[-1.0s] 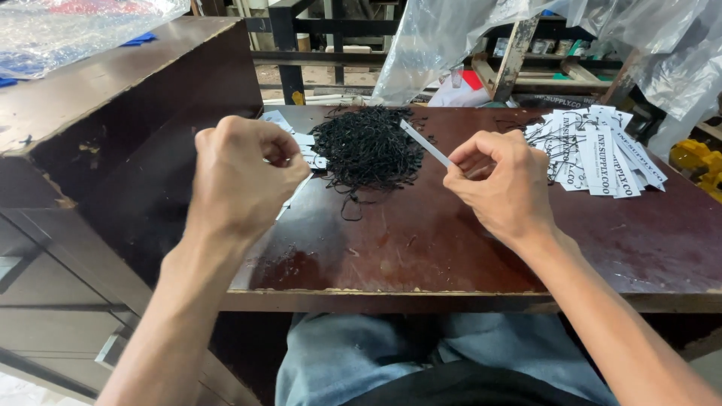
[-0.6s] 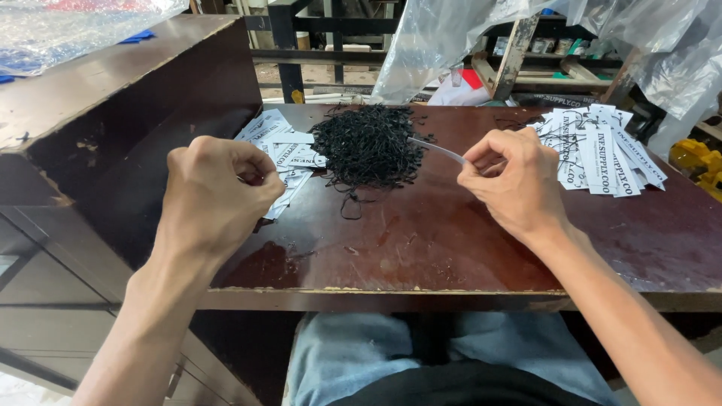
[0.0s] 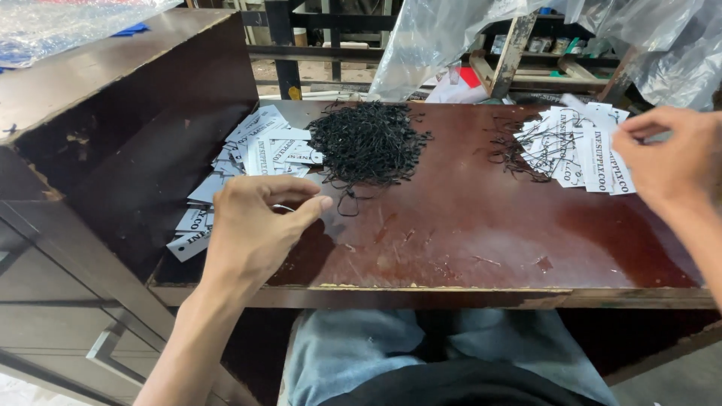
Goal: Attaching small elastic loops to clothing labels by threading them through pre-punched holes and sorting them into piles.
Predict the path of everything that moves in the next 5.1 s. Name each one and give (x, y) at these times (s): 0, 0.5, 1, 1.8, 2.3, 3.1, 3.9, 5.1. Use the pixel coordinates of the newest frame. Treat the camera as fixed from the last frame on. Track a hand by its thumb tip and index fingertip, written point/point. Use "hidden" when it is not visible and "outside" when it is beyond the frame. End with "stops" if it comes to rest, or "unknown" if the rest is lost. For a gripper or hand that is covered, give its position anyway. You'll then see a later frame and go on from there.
white clothing label with black loop: (591, 114) (616, 133) (619, 138) (626, 151) stops
black elastic loop: (349, 205) (349, 205) (349, 205) (354, 206) (391, 177) (409, 191) (397, 180) (431, 186)
left hand: (329, 200)/(326, 199) (322, 198)/(323, 198) (317, 196)/(316, 197) (319, 194)/(323, 193) (388, 165)/(409, 186) (336, 156)/(339, 159) (399, 187)/(404, 197) (301, 170)/(279, 148)
right hand: (624, 130)/(621, 129) (628, 146)/(631, 150) (580, 141)/(580, 149) (357, 196)/(353, 196) (393, 177)/(387, 183) (443, 186)/(442, 200) (393, 173)/(390, 173) (425, 165)/(434, 152)

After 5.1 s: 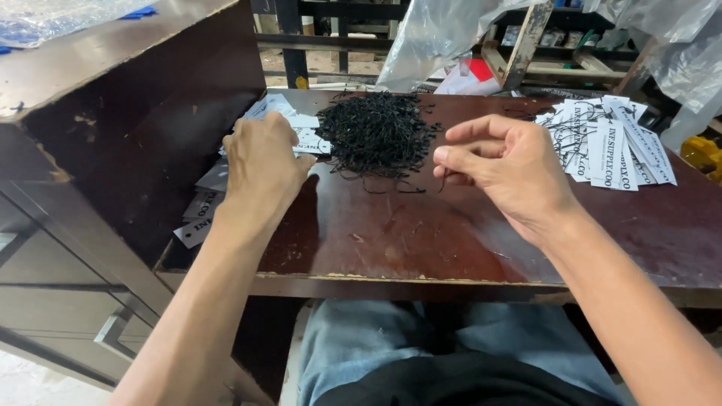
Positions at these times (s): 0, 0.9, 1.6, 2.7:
black elastic loop: (442, 177) (437, 181) (435, 184) (410, 163)
left hand: (308, 160)/(286, 138) (282, 167)/(262, 139) (277, 157)/(253, 145) (379, 198)/(384, 187)
right hand: (436, 156)/(445, 143) (428, 161)/(427, 155) (426, 165)/(424, 160) (400, 150)/(402, 141)

